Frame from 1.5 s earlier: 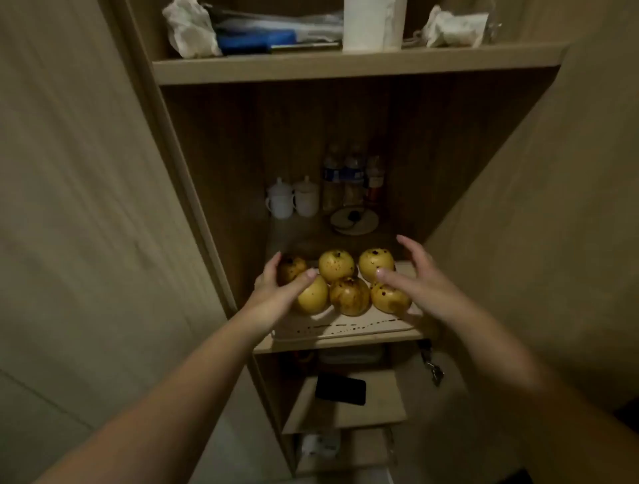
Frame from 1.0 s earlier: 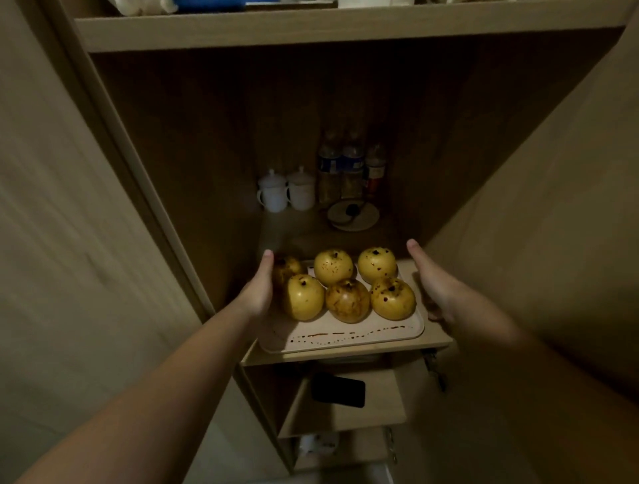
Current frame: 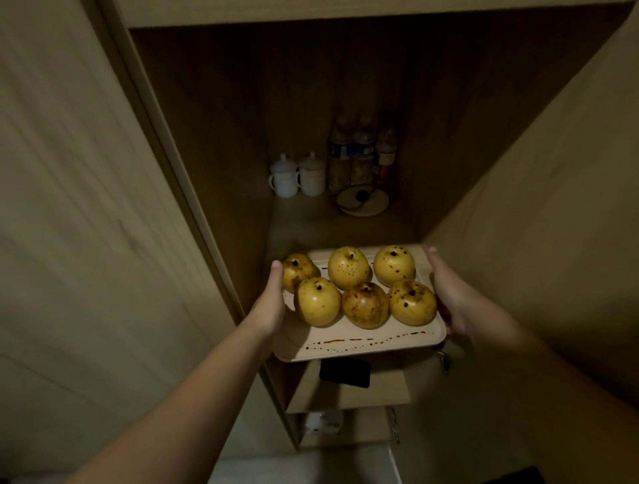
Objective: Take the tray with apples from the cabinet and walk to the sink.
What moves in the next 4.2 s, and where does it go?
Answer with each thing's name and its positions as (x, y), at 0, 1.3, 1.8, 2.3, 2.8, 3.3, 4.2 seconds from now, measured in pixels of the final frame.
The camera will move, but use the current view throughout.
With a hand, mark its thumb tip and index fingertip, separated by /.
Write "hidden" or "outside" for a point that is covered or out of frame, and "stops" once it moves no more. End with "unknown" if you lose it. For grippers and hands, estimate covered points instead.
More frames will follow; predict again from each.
pale pink rectangular tray: (357, 307) (362, 360) (365, 385) (302, 445) outside outside hidden
small orange-yellow apple: (298, 271) (288, 319) (283, 345) (204, 401) outside hidden hidden
yellow speckled apple: (348, 267) (351, 315) (351, 339) (283, 389) outside outside hidden
yellow apple with dark spots: (394, 265) (405, 313) (410, 334) (352, 380) outside outside hidden
large yellow apple: (318, 301) (312, 357) (313, 386) (240, 449) outside outside hidden
brownish bruised apple: (365, 305) (370, 363) (375, 391) (313, 453) outside outside hidden
golden blotchy apple: (412, 302) (425, 359) (436, 383) (384, 439) outside outside hidden
left hand: (277, 259)/(305, 275) (256, 312)/(310, 339) (244, 341)/(307, 361) (149, 407)/(231, 422) outside unknown
right hand: (428, 246)/(406, 282) (439, 293)/(416, 339) (444, 311)/(417, 361) (390, 348)/(375, 402) (111, 402)/(124, 475) outside unknown

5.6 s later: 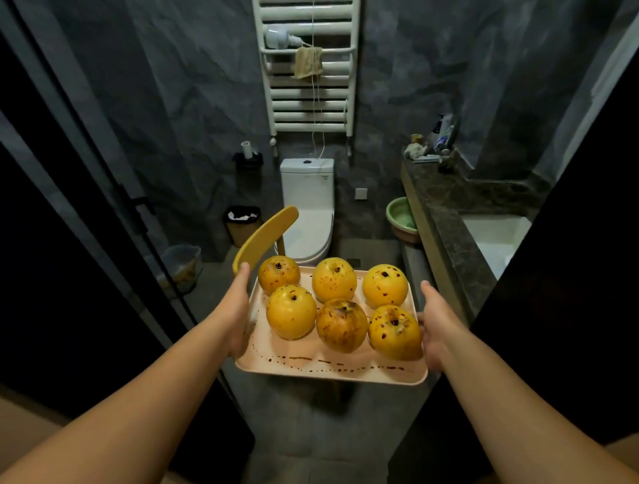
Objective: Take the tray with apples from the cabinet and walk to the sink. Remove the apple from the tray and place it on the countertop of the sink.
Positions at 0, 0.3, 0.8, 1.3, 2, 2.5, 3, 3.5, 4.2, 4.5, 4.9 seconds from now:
pale pink rectangular tray: (334, 322) (329, 300) (336, 238) (385, 209) (435, 194) (444, 192) (442, 200) (441, 196) (443, 203) stops
small orange-yellow apple: (279, 274) (277, 257) (302, 211) (357, 184) (409, 174) (423, 176) (420, 185) stops
yellow speckled apple: (333, 279) (328, 257) (337, 201) (390, 176) (441, 164) (451, 164) (448, 173) (448, 170) (449, 175) (450, 176) (467, 167)
yellow apple with dark spots: (384, 285) (373, 262) (369, 203) (418, 178) (467, 165) (472, 164) (469, 173) (468, 170) (466, 175) (466, 175) (489, 170)
large yellow apple: (291, 311) (288, 280) (305, 199) (363, 164) (420, 150) (435, 149) (436, 159) (438, 156) stops
brownish bruised apple: (341, 325) (335, 296) (339, 225) (389, 195) (440, 181) (450, 178) (448, 186) stops
golden blotchy apple: (394, 331) (381, 299) (370, 224) (417, 195) (466, 180) (471, 176) (469, 185) (468, 181) (468, 186) stops
left hand: (249, 264)/(289, 301) (249, 243)/(279, 277) (283, 186)/(302, 211) (345, 159)/(353, 180) (401, 150)/(417, 170) (420, 153)/(426, 168) (422, 162)/(424, 176) (423, 156)/(414, 172) (443, 174)/(455, 168) (445, 177)/(455, 170) (466, 170)/(471, 161)
right hand: (414, 281)/(386, 314) (400, 257)/(380, 282) (391, 205)/(366, 220) (439, 181)/(415, 197) (486, 166)/(466, 185) (484, 168)/(467, 173) (478, 168)/(473, 185) (478, 165)/(474, 182) (459, 177)/(473, 169) (460, 178)/(472, 172) (479, 173)/(496, 168)

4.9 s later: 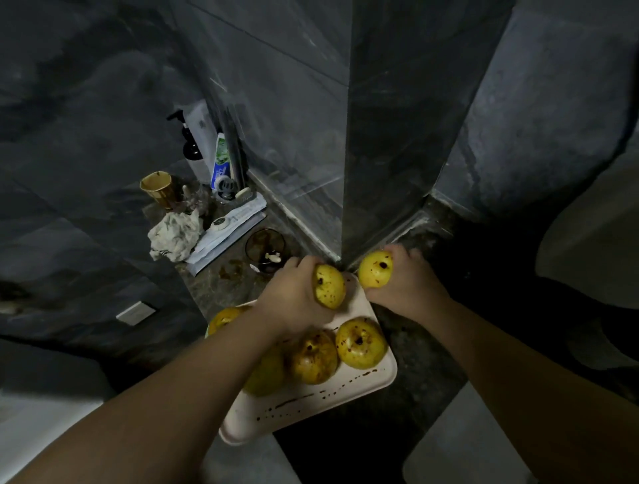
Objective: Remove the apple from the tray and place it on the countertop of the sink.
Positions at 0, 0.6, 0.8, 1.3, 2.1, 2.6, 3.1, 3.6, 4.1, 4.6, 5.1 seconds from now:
yellow speckled apple: (326, 286) (438, 240) (444, 239) (445, 235) (439, 235) stops
yellow apple with dark spots: (376, 269) (475, 262) (476, 264) (475, 262) (480, 265) stops
brownish bruised apple: (313, 357) (313, 357) (313, 357) (313, 357) (313, 357) (320, 357) (362, 309) (417, 266) (417, 263) (408, 260) (408, 260)
golden blotchy apple: (360, 342) (360, 342) (360, 342) (360, 342) (355, 343) (351, 340) (408, 303) (455, 292) (443, 290) (445, 292) (447, 294)
left hand: (336, 315)/(323, 259) (443, 264)/(432, 219) (448, 262)/(438, 218) (446, 263)/(438, 199) (321, 402)/(316, 323) (322, 386)/(311, 336) (368, 342)/(352, 285) (418, 292)/(406, 246) (416, 285)/(408, 243) (391, 303)/(389, 252) (222, 349)/(232, 295)
right hand: (365, 295)/(383, 250) (456, 277)/(489, 249) (458, 278)/(489, 250) (454, 277)/(495, 244) (354, 384)/(343, 309) (353, 371)/(344, 314) (400, 332)/(410, 281) (440, 309)/(469, 274) (424, 304)/(456, 272) (398, 305)/(415, 265) (262, 386)/(267, 329)

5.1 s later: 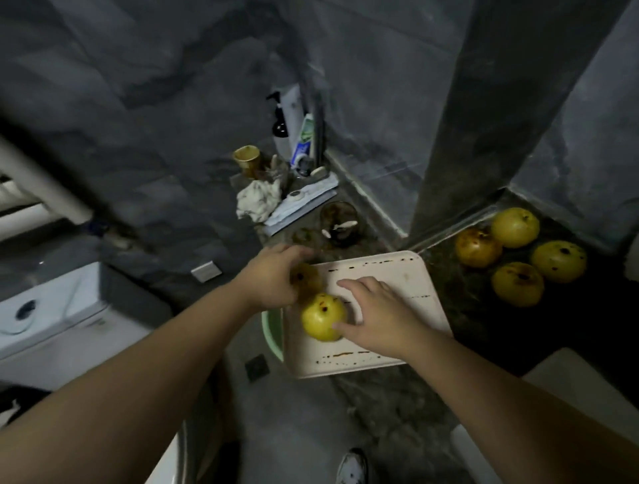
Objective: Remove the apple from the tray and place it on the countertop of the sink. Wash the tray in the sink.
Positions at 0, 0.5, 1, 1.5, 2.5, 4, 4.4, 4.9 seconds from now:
pale pink rectangular tray: (364, 312) (364, 312) (364, 312) (364, 312) (364, 312) (532, 426) (561, 476) outside
small orange-yellow apple: (306, 280) (308, 282) (372, 273) (473, 279) (468, 288) stops
large yellow apple: (324, 317) (318, 313) (421, 293) (514, 320) stops
left hand: (298, 293)/(310, 249) (305, 303)/(311, 257) (385, 300)/(378, 255) (472, 305)/(477, 257) (355, 313)/(325, 267) (478, 376)/(422, 346) (523, 429)/(454, 377) (589, 444)/(527, 393)
right hand: (333, 325)/(338, 283) (315, 343)/(326, 286) (403, 318)/(426, 274) (483, 337)/(526, 306) (401, 312)/(427, 292) outside outside outside

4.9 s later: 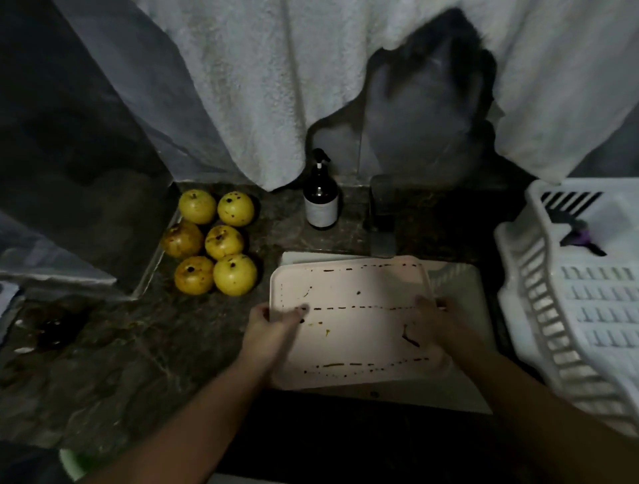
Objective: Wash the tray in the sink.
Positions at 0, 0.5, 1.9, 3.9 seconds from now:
pale pink rectangular tray: (355, 319) (372, 300) (383, 283) (388, 303)
left hand: (303, 303)/(273, 305) (318, 287)/(301, 284) (305, 278)/(318, 269) (321, 281)/(318, 287)
right hand: (415, 293)/(427, 304) (436, 284)/(438, 289) (375, 224)/(386, 203) (461, 284)/(456, 276)

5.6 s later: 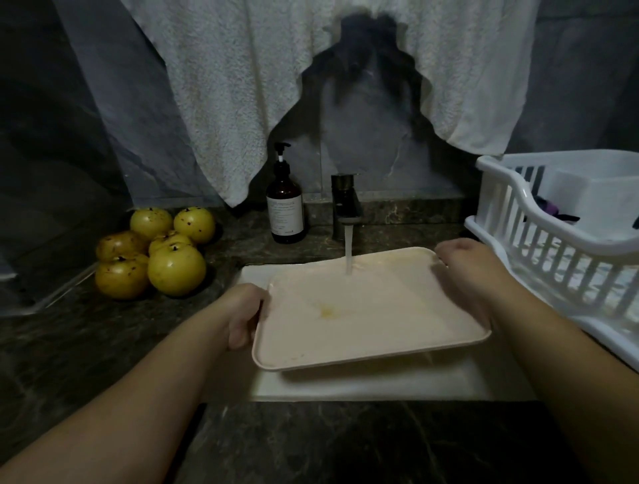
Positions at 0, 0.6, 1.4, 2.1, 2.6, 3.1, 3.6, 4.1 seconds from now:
pale pink rectangular tray: (366, 307) (361, 306) (358, 301) (355, 305) (370, 309) (348, 310) (357, 314) (358, 312)
left hand: (265, 308)/(278, 312) (271, 296)/(288, 292) (268, 285)/(282, 284) (262, 288)/(279, 288) (272, 285)/(281, 294) (253, 280)/(271, 281) (262, 276)/(271, 281) (269, 251)/(280, 250)
right hand: (440, 251)/(435, 249) (338, 276)/(365, 265) (352, 270)/(372, 253) (331, 314)/(331, 276) (287, 282)/(305, 260) (361, 291)/(358, 275) (434, 267)/(434, 266) (440, 254)/(436, 250)

